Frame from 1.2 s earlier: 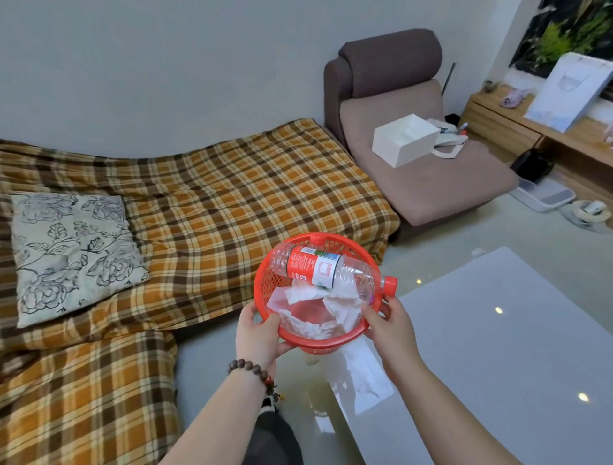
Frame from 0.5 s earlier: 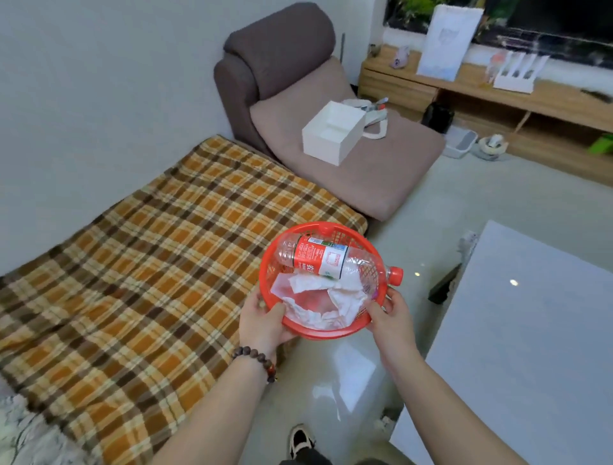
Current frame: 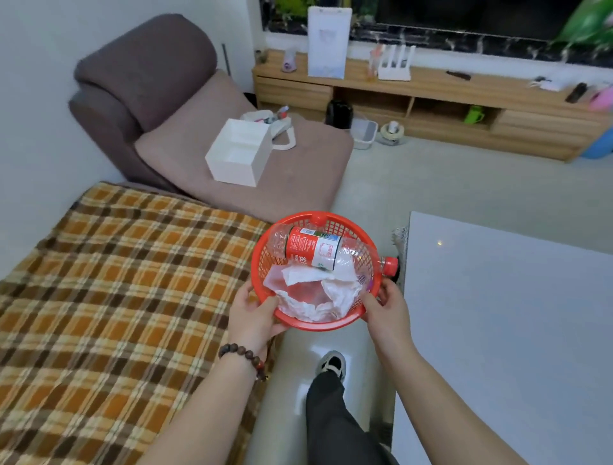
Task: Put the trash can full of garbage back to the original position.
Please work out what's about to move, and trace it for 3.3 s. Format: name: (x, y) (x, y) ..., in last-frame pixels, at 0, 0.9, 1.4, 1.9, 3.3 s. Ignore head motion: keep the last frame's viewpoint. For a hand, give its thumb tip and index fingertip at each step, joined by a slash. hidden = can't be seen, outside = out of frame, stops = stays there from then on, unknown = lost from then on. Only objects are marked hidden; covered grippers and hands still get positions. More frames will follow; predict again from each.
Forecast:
red plastic trash basket with garbage: (316, 271) (390, 117) (408, 57) (445, 53) (435, 128)
left hand: (281, 296)/(268, 277) (363, 128)/(358, 121) (385, 66)/(384, 56) (425, 60)/(423, 56) (424, 133)/(422, 129)
right hand: (361, 291)/(363, 274) (417, 126)/(422, 121) (427, 66)/(431, 63) (464, 53)/(466, 56) (448, 131)/(447, 132)

